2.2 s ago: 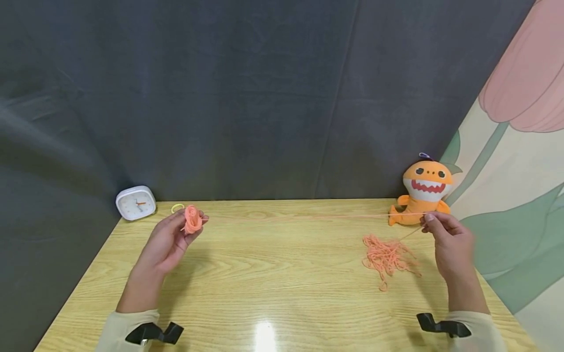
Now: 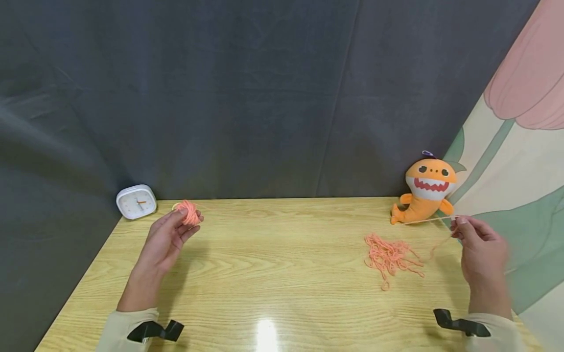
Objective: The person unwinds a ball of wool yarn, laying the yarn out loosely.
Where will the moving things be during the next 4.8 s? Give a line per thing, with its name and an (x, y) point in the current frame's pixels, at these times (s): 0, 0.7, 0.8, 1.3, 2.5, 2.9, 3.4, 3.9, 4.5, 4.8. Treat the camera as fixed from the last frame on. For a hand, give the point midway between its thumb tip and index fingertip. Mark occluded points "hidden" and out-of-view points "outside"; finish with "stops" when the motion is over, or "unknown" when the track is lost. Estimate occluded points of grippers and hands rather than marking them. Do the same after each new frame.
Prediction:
ball of orange wool yarn: (188, 213) (188, 213) (188, 214) (193, 216) (199, 219) (201, 220) (201, 220) (202, 219) (198, 214) (195, 213)
left hand: (195, 209) (197, 209) (198, 209) (201, 212) (206, 215) (209, 216) (209, 214) (207, 214) (201, 210) (197, 209)
right hand: (462, 217) (411, 232) (417, 229) (401, 212) (264, 222) (242, 226) (233, 232) (264, 221) (281, 229) (297, 231)

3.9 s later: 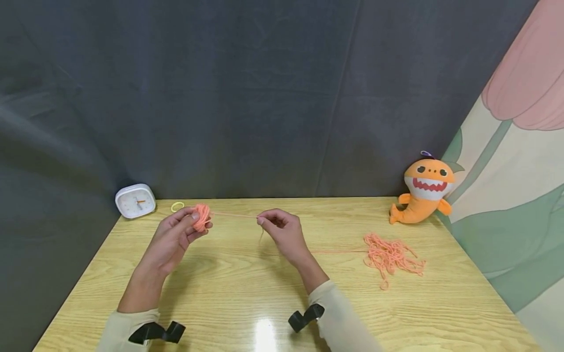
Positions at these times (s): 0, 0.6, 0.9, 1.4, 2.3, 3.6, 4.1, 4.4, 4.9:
left hand: (207, 213) (201, 209) (197, 208) (196, 208) (195, 208) (206, 213) (205, 214) (204, 214) (200, 212)
right hand: (264, 220) (281, 228) (296, 229) (335, 218) (395, 206) (450, 205) (484, 205) (491, 206) (495, 209)

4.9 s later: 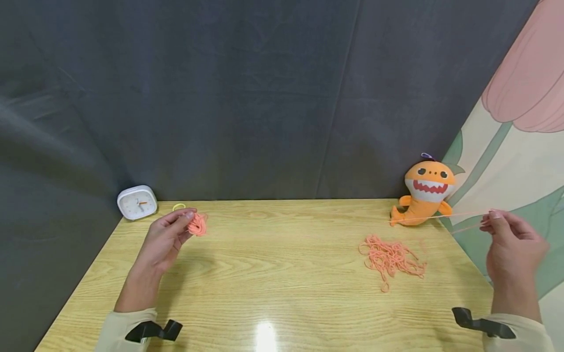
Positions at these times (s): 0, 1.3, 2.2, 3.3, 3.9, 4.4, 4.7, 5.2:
left hand: (201, 213) (200, 212) (204, 214) (208, 215) (210, 219) (209, 219) (209, 217) (215, 216)
right hand: (496, 211) (414, 228) (317, 214) (226, 250) (266, 237) (305, 224) (314, 225) (323, 221)

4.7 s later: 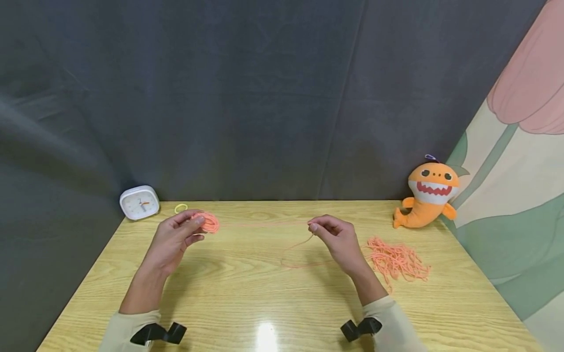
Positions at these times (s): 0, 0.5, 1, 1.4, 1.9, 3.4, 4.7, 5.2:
ball of orange wool yarn: (207, 223) (208, 224) (202, 219) (202, 216) (196, 218) stops
left hand: (211, 217) (217, 217) (209, 217) (209, 216) (205, 218) (201, 213) stops
right hand: (316, 226) (325, 222) (338, 217) (351, 213) (360, 210) (436, 195) (493, 190) (443, 228)

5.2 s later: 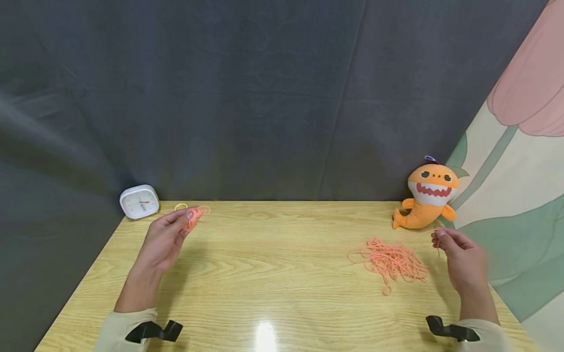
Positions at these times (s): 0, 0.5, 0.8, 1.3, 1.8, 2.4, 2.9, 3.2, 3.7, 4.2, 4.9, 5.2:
right hand: (442, 229) (420, 236) (440, 214) (387, 202) (323, 205) (269, 216) (240, 236) (240, 243) (253, 242) (284, 231) (312, 227) (326, 225)

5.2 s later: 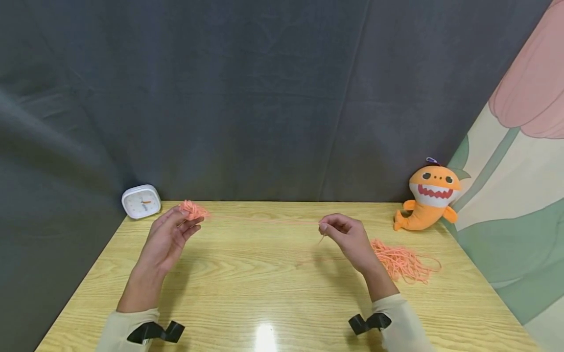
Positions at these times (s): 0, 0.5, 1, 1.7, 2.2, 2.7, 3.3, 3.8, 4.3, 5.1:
ball of orange wool yarn: (192, 210) (189, 209) (193, 206) (193, 208) (190, 206) (187, 207) (185, 206) (188, 204) (185, 202) (173, 205)
left hand: (195, 210) (191, 207) (194, 209) (192, 207) (191, 208) (187, 207) (183, 205) (184, 206) (174, 203) (163, 201)
right hand: (327, 226) (357, 221) (387, 219) (426, 215) (449, 217) (462, 220) (495, 226) (494, 234) (505, 241) (455, 239)

